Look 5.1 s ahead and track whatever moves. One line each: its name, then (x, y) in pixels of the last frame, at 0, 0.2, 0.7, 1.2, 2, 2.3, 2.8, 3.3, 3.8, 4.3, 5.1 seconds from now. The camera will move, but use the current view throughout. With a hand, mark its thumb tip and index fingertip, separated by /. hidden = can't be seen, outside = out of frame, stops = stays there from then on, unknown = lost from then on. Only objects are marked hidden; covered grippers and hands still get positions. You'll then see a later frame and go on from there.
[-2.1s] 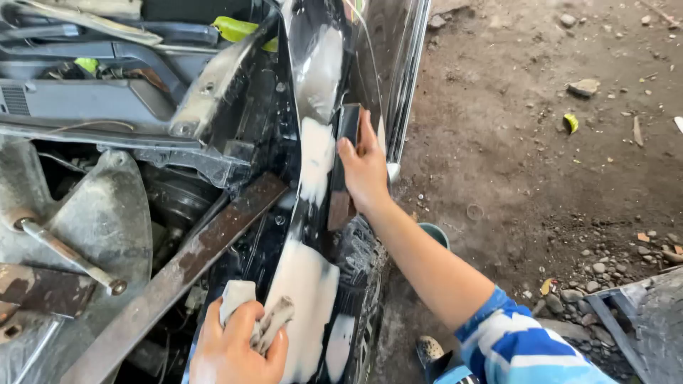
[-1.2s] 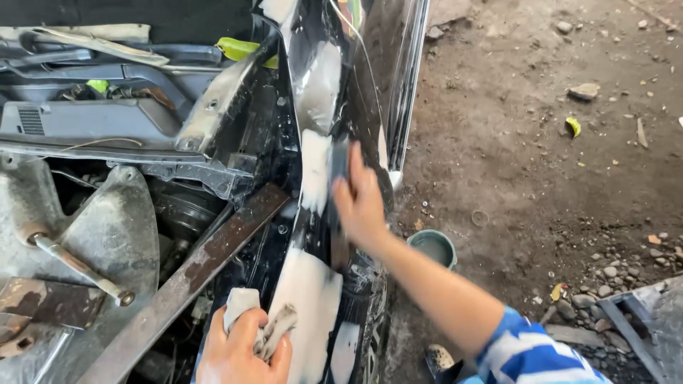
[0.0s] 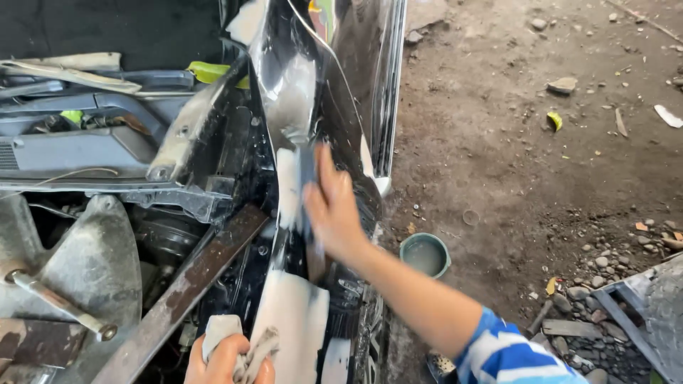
wooden sanding block with sandpaper: (312, 213) (324, 186) (311, 235) (317, 219) (325, 186) (327, 167) (304, 185) (311, 158) (292, 198) (298, 185) (307, 148)
right hand: (309, 188)/(324, 146) (321, 159)/(331, 130) (309, 205)/(307, 175) (318, 187)/(322, 157) (320, 166)/(324, 141) (319, 154)/(338, 116) (305, 189)/(318, 148) (306, 169)/(315, 129) (298, 206)/(300, 186) (300, 189)/(301, 174) (304, 162)/(317, 134)

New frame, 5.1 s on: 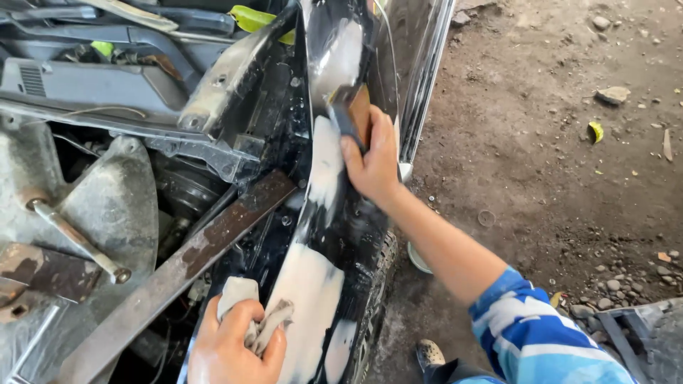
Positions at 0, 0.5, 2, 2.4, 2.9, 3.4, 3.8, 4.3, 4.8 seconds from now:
wooden sanding block with sandpaper: (352, 123) (314, 225) (335, 197) (356, 174) (342, 209) (354, 177) (339, 213) (341, 189) (340, 214)
right hand: (346, 138)/(366, 110) (318, 213)/(329, 184) (341, 219)/(330, 203) (362, 183)/(350, 158) (337, 220)/(333, 217) (359, 184)/(351, 166) (361, 192)/(340, 177) (335, 212)/(341, 204) (347, 199)/(339, 177)

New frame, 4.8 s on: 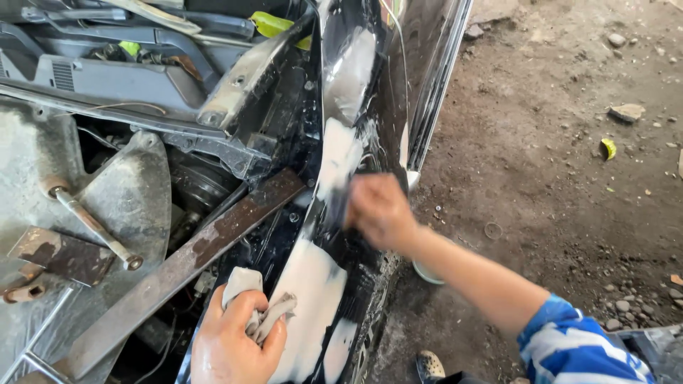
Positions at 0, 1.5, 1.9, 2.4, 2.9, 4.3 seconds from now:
wooden sanding block with sandpaper: (350, 206) (347, 200) (353, 191) (371, 151) (323, 222) (330, 174)
right hand: (358, 192)/(352, 169) (346, 222)/(329, 232) (351, 206)/(338, 214) (365, 173)/(378, 130) (334, 231)/(330, 205) (341, 193)/(325, 145)

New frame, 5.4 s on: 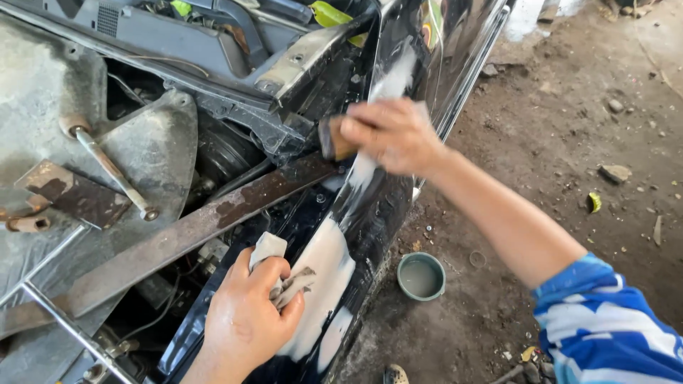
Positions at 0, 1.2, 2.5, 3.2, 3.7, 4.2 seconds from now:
wooden sanding block with sandpaper: (357, 133) (399, 133) (376, 144) (362, 176) (414, 300) (421, 325)
crumpled grey rag: (281, 271) (288, 263) (291, 263) (290, 258) (298, 180) (313, 212)
left hand: (299, 295)/(286, 270) (297, 294)/(288, 263) (298, 296)/(289, 269) (296, 290)/(286, 269) (308, 194)/(274, 132) (367, 171)/(355, 172)
right hand: (364, 128)/(336, 121) (357, 167)/(325, 165) (361, 170)/(325, 166) (355, 191)/(319, 182) (413, 304)/(412, 270) (420, 329)/(417, 298)

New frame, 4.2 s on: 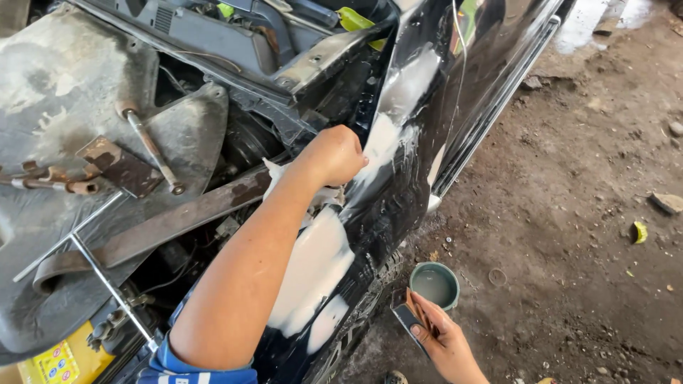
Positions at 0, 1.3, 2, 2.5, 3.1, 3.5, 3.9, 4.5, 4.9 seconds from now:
wooden sanding block with sandpaper: (414, 321) (449, 266) (409, 82) (409, 87) (371, 138) (385, 127) (390, 233) (399, 257) (417, 154)
crumpled grey rag: (315, 197) (312, 199) (303, 178) (302, 181) (296, 214) (300, 213) (358, 148) (412, 105) (339, 157)
left hand: (367, 163)/(358, 164) (350, 171)/(334, 134) (341, 178)/(337, 170) (335, 182)/(337, 169) (301, 217)/(310, 212) (293, 242)/(314, 204) (358, 158)/(364, 139) (410, 121)/(405, 111) (354, 169)/(342, 146)
right hand: (413, 325)/(414, 295) (437, 253)/(441, 221) (364, 126)/(348, 108) (360, 133)/(347, 120) (368, 164)/(355, 130) (383, 145)/(387, 109) (384, 243)/(401, 213) (398, 262)/(412, 238) (412, 132)/(433, 98)

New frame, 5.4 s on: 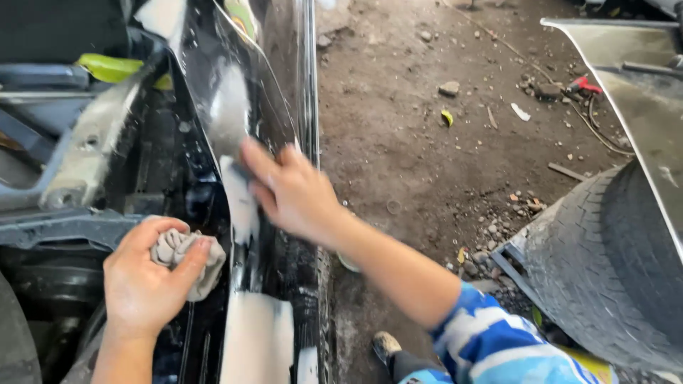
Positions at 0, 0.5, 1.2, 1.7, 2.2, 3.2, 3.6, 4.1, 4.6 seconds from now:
wooden sanding block with sandpaper: (261, 187) (252, 207) (235, 172) (229, 159) (218, 113) (230, 100) (224, 107) (219, 159) (217, 125)
crumpled grey rag: (189, 259) (190, 267) (178, 270) (182, 274) (177, 272) (179, 281) (183, 271) (176, 267) (182, 264)
left hand: (204, 240)/(179, 228) (206, 250)/(178, 239) (196, 254)/(166, 244) (196, 256)/(172, 247) (183, 245)/(162, 245) (179, 255)/(162, 251) (178, 246)/(156, 245) (180, 242)/(155, 239) (182, 237)/(160, 240)
right hand: (255, 203)/(244, 153) (250, 218)/(230, 169) (236, 183)/(197, 164) (240, 157)/(203, 133) (225, 151)/(202, 163) (231, 139)/(194, 137) (227, 152)/(182, 137) (226, 196)/(205, 210) (211, 150)/(183, 141)

